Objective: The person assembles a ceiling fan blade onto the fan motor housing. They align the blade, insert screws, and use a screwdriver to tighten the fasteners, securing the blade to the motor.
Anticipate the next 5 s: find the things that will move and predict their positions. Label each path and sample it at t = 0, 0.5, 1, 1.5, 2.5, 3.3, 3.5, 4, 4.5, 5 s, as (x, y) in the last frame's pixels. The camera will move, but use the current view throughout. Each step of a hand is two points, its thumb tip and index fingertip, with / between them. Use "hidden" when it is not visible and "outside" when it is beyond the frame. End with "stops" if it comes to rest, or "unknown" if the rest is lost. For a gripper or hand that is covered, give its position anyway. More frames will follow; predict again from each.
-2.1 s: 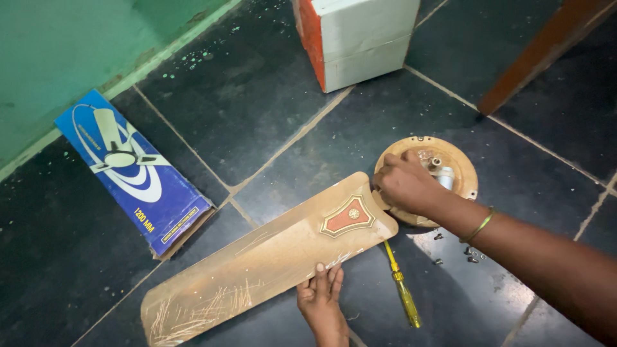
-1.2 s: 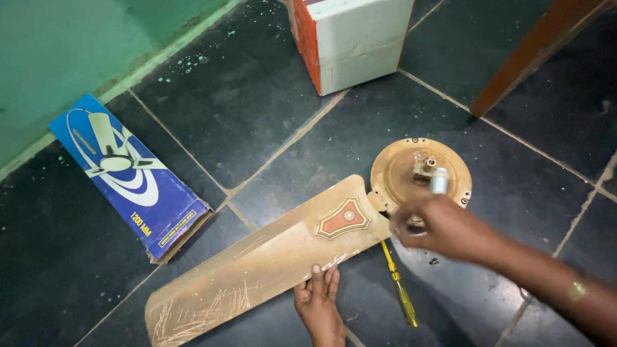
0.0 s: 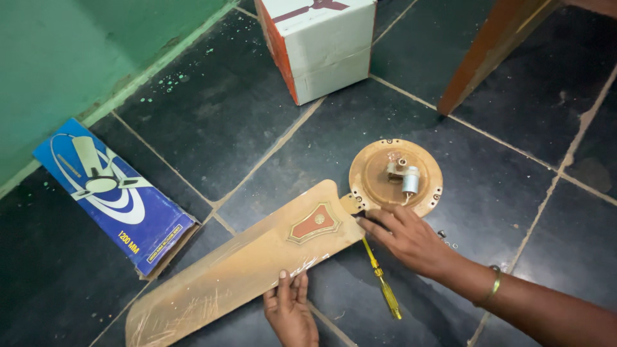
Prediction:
tan ceiling fan blade: (247, 267) (242, 250) (255, 243) (239, 265) (237, 260) (243, 262) stops
right hand: (377, 238)/(361, 218) (364, 219)/(354, 213) (353, 192)/(347, 195) (391, 169)/(388, 158) (391, 251)/(383, 241) (392, 243)/(389, 234) (397, 242)/(393, 235) (391, 243)/(387, 236) (386, 252)/(383, 244) (394, 247)/(387, 240)

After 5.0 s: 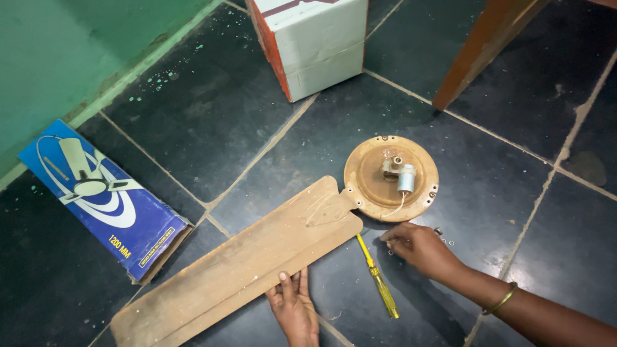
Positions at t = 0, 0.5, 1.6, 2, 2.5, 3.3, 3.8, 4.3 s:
small metal screw: (389, 245) (391, 252) (363, 180) (345, 180) (343, 185) (349, 188) stops
right hand: (391, 246)/(385, 238) (397, 254)/(391, 248) (365, 187)/(360, 182) (351, 183)/(347, 180) (351, 182)/(345, 183) (355, 187)/(350, 189) stops

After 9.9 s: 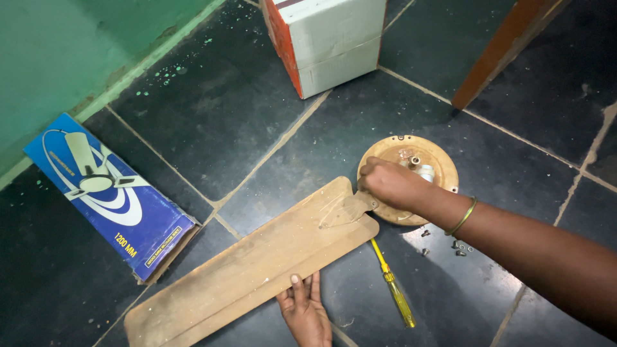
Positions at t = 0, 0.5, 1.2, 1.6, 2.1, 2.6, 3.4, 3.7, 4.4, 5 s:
left hand: (294, 278)/(287, 267) (294, 277)/(288, 267) (294, 278)/(288, 267) (295, 278)/(289, 267) (296, 278)/(289, 267) (295, 278)/(289, 267) (295, 278)/(290, 268) (295, 278)/(288, 268) (295, 278)/(288, 267) (276, 281)/(268, 270)
right hand: (370, 190)/(366, 190) (366, 192)/(368, 185) (363, 195)/(364, 186) (368, 191)/(366, 188) (372, 187)/(371, 184) (369, 190)/(370, 184) (362, 195)/(373, 191) (359, 196)/(377, 187) (365, 192)/(351, 189) (364, 162)/(355, 156)

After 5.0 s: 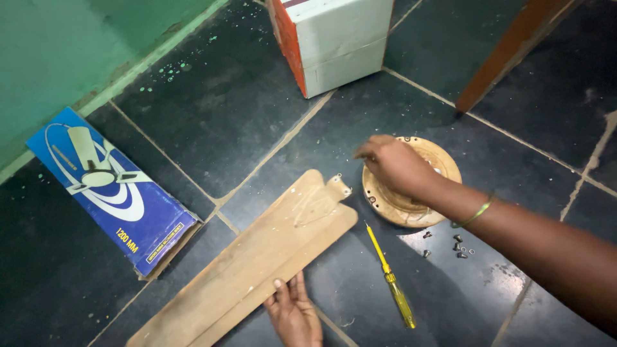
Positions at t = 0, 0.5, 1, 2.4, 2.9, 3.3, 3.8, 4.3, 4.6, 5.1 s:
tan ceiling fan blade: (245, 270) (218, 275) (217, 276) (224, 270) (229, 270) (229, 268) (231, 268) (229, 268) (220, 271) (219, 271)
left hand: (276, 283)/(267, 271) (245, 288)/(236, 277) (251, 283)/(243, 275) (262, 283)/(255, 272) (270, 281)/(263, 272) (273, 280)/(266, 271) (274, 281)/(266, 271) (271, 281)/(264, 271) (258, 284)/(250, 273) (256, 285)/(247, 274)
right hand: (368, 164)/(358, 158) (346, 172)/(346, 171) (339, 162)/(341, 162) (368, 190)/(362, 185) (343, 181)/(339, 176) (341, 182)/(338, 177) (343, 181)/(337, 176) (340, 176)/(334, 172) (349, 175)/(341, 172) (345, 183)/(344, 185)

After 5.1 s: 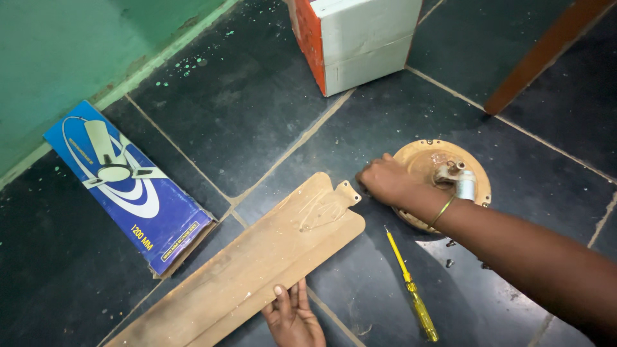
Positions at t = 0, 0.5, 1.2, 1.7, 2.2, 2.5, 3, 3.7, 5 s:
tan ceiling fan blade: (239, 272) (254, 268) (266, 265) (262, 264) (268, 265) (270, 265) (268, 267) stops
small metal screw: hidden hidden (406, 180) (405, 186) (398, 193) (397, 195) (396, 196) (395, 197) hidden
left hand: (276, 288)/(267, 276) (293, 285)/(285, 274) (311, 282)/(302, 269) stops
right hand: (369, 186)/(368, 187) (391, 161)/(382, 152) (412, 183)/(405, 175) (411, 188)/(404, 181) (405, 194)/(398, 188) (402, 197)/(397, 189) (402, 196)/(395, 189) (401, 196)/(396, 192) (399, 199)/(394, 196)

